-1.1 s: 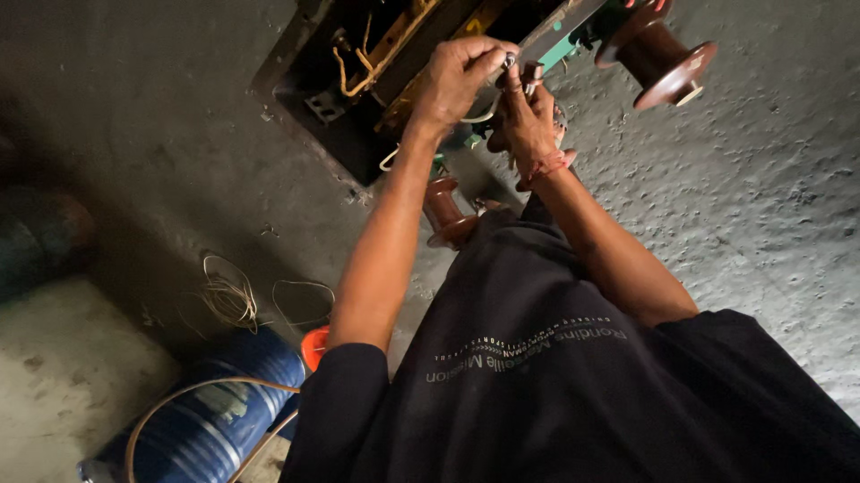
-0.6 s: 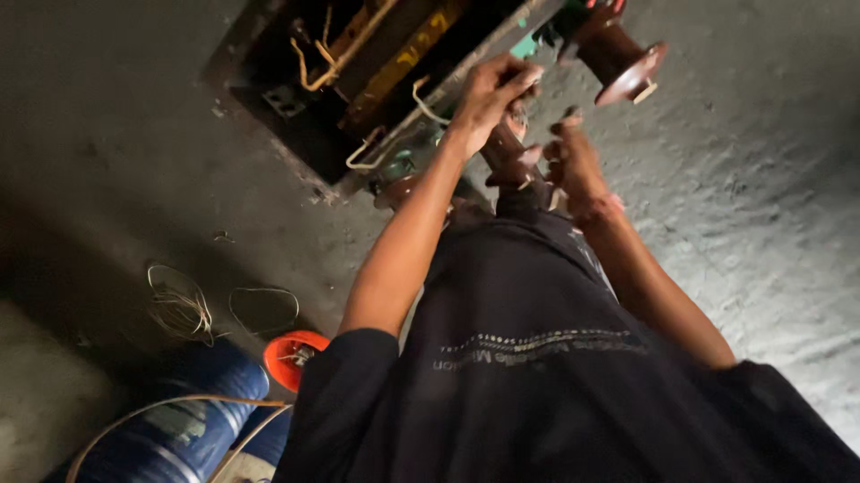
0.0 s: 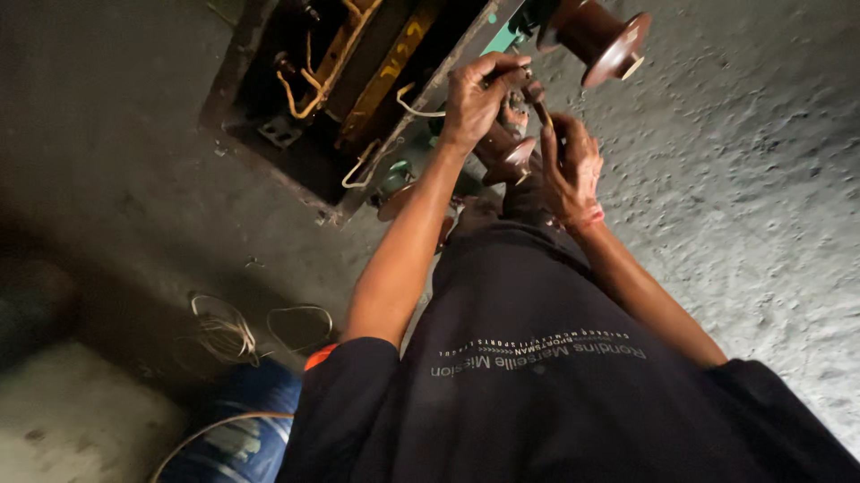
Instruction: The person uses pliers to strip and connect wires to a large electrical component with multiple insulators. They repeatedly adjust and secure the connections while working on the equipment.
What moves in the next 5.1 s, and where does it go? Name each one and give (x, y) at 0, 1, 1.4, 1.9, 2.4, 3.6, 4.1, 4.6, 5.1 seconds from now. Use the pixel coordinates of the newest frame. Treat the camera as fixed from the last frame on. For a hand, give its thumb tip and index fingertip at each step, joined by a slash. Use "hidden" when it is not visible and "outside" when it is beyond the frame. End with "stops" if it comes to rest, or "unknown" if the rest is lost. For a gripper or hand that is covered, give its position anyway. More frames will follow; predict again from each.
brass threaded terminal rod: (540, 106) (540, 102) (541, 104) (514, 125) (505, 125) (475, 166) (452, 168) (446, 169) (452, 165)
left hand: (526, 70)/(532, 57) (526, 76)/(533, 65) (529, 80)/(535, 67) (498, 89)/(499, 76) (505, 99)/(504, 102) (450, 139)/(457, 133) (419, 126)/(426, 126) (415, 133)/(423, 135) (414, 129)/(422, 127)
right hand: (549, 126)/(553, 116) (546, 124)/(548, 119) (559, 114)/(538, 135) (513, 146)/(510, 141) (523, 134)/(507, 160) (497, 180)/(481, 190) (477, 182)/(471, 188) (460, 185)/(471, 196) (458, 190)/(477, 202)

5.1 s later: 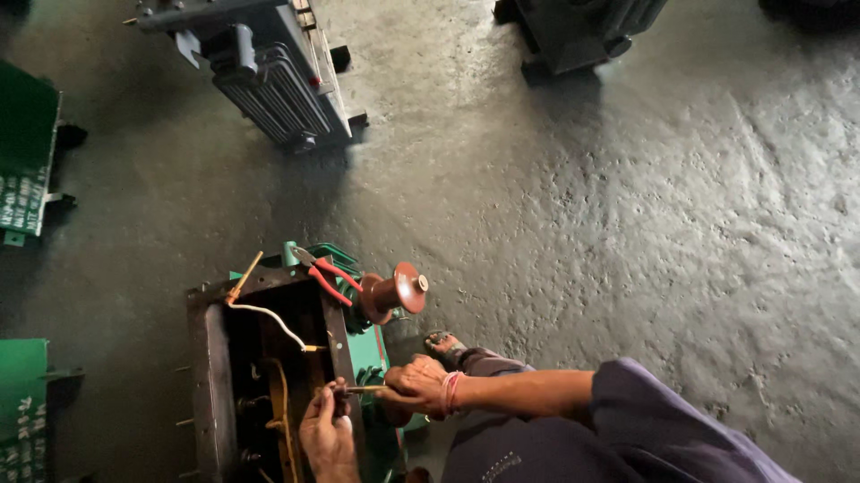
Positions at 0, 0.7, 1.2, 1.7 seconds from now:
brass threaded terminal rod: (367, 389) (351, 392) (349, 397) (356, 366)
left hand: (324, 394)/(329, 388) (323, 379)/(337, 377) (306, 385)/(323, 377) (309, 362)/(316, 360)
right hand: (382, 401)/(407, 394) (367, 397)/(383, 398) (358, 401)/(382, 408) (447, 302)/(439, 295)

